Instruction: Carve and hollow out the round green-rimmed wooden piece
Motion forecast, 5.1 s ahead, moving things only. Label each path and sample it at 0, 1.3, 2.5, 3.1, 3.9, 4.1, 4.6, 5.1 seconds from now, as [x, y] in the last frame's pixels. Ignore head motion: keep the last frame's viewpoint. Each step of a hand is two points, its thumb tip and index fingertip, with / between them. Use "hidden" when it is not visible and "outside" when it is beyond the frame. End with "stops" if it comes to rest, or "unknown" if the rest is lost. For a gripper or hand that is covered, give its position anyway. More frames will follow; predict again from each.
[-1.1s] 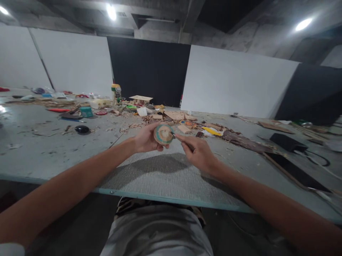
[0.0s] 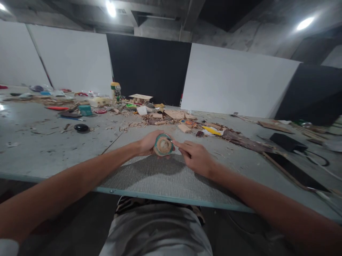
wooden-handled carving tool: [179, 146] [176, 147] [176, 147] [175, 145] [174, 147] [174, 148] stops
left hand: [165, 134]/[175, 142] [166, 137]/[173, 150] [165, 134]/[172, 150] [166, 134]/[173, 150] [167, 137]/[173, 153] [167, 139]/[172, 155] [167, 140]/[170, 157] [167, 142]/[169, 158]
right hand: [181, 150]/[170, 142] [176, 149]/[168, 144] [176, 149]/[177, 158] [177, 150]/[179, 153] [175, 151]/[175, 158] stops

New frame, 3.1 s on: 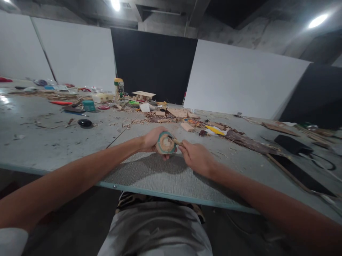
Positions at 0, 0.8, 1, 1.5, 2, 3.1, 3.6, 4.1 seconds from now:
left hand: [170, 132]/[177, 148] [170, 135]/[176, 151] [170, 136]/[175, 153] [170, 138]/[173, 155] [170, 140]/[172, 156] [171, 139]/[173, 155] [170, 134]/[177, 151] [170, 124]/[178, 137]
right hand: [180, 148]/[181, 151] [178, 149]/[178, 156] [178, 149]/[178, 157] [177, 148]/[178, 157] [176, 149]/[176, 157] [176, 149]/[178, 154] [178, 147]/[180, 154] [182, 144]/[185, 151]

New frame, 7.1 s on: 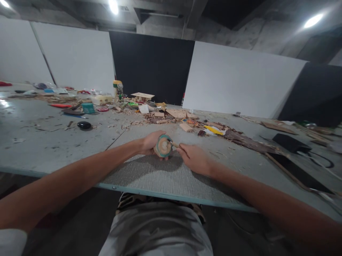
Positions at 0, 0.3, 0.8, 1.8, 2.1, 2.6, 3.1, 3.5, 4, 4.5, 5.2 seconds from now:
round green-rimmed wooden piece: [163, 146] [163, 146] [163, 146] [163, 147] [162, 149] [163, 149] [164, 150] [163, 136] [159, 131] [173, 132] [172, 133]
wooden-handled carving tool: [176, 145] [176, 145] [176, 145] [174, 145] [175, 146] [175, 146] [178, 146] [178, 140] [175, 134] [189, 125] [186, 127]
left hand: [167, 134]/[173, 148] [168, 135]/[173, 150] [168, 135]/[173, 150] [169, 136]/[173, 151] [169, 139]/[173, 153] [170, 141]/[172, 154] [171, 141]/[173, 154] [167, 124]/[171, 136] [159, 120]/[169, 127] [178, 131]/[178, 128] [170, 138]/[174, 124]
right hand: [178, 149]/[179, 155] [178, 150]/[179, 153] [176, 149]/[178, 152] [173, 148]/[173, 159] [176, 148]/[179, 155] [175, 149]/[179, 156] [175, 150]/[180, 157] [179, 146]/[183, 150] [175, 141]/[178, 143] [175, 134]/[186, 135] [179, 134]/[183, 136]

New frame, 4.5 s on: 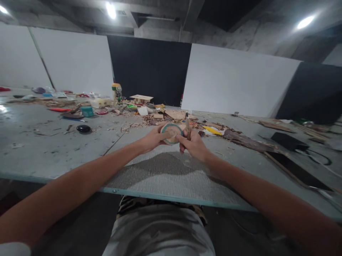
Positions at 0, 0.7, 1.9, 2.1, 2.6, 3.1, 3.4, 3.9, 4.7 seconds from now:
wooden-handled carving tool: [188, 126] [184, 128] [183, 128] [183, 128] [185, 126] [182, 134] [179, 138] stops
left hand: [177, 132]/[177, 129] [169, 139]/[173, 125] [175, 138]/[177, 133] [174, 141]/[177, 133] [165, 125]/[166, 127] [170, 138]/[171, 123] [169, 141]/[172, 128] [170, 141]/[171, 130] [168, 142]/[170, 130]
right hand: [174, 135]/[185, 136] [178, 135]/[182, 137] [178, 136]/[182, 137] [178, 135]/[181, 137] [179, 134]/[182, 136] [180, 134]/[182, 142] [177, 139]/[177, 139] [180, 140]/[172, 135] [180, 141]/[173, 135]

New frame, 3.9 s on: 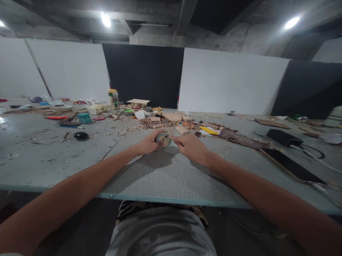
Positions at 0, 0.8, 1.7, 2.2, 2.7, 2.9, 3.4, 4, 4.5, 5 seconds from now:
round green-rimmed wooden piece: [163, 139] [163, 140] [162, 140] [164, 140] [162, 145] [162, 147] [162, 148] [162, 144] [161, 141] [160, 141]
wooden-handled carving tool: [174, 139] [176, 141] [175, 145] [174, 141] [172, 144] [172, 146] [172, 147] [172, 145] stops
left hand: [166, 144]/[167, 132] [165, 144]/[167, 133] [167, 143]/[165, 132] [166, 144]/[168, 133] [165, 144]/[164, 146] [166, 146]/[165, 143] [165, 148]/[165, 145] [163, 144]/[165, 137] stops
right hand: [176, 142]/[169, 138] [177, 143]/[169, 138] [173, 147]/[166, 147] [175, 143]/[168, 137] [174, 145]/[165, 140] [174, 148]/[163, 141] [174, 148]/[165, 142] [174, 148]/[167, 143] [174, 147]/[166, 140] [173, 147]/[164, 143]

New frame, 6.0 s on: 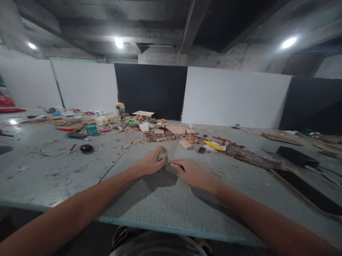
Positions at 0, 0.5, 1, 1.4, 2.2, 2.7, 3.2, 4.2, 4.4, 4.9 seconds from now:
left hand: [164, 160]/[166, 154] [163, 161]/[167, 155] [163, 157]/[167, 154] [162, 155]/[166, 152] [163, 153]/[166, 149] [167, 165]/[168, 155] [165, 166]/[167, 159] [166, 162]/[166, 157] [163, 157]/[166, 158] [162, 154]/[165, 151]
right hand: [175, 166]/[168, 170] [178, 169]/[169, 167] [178, 169]/[175, 169] [176, 172]/[171, 172] [176, 167]/[172, 165] [176, 165]/[168, 160] [174, 168]/[166, 162] [174, 169]/[167, 166] [174, 170]/[167, 169] [174, 170]/[167, 169]

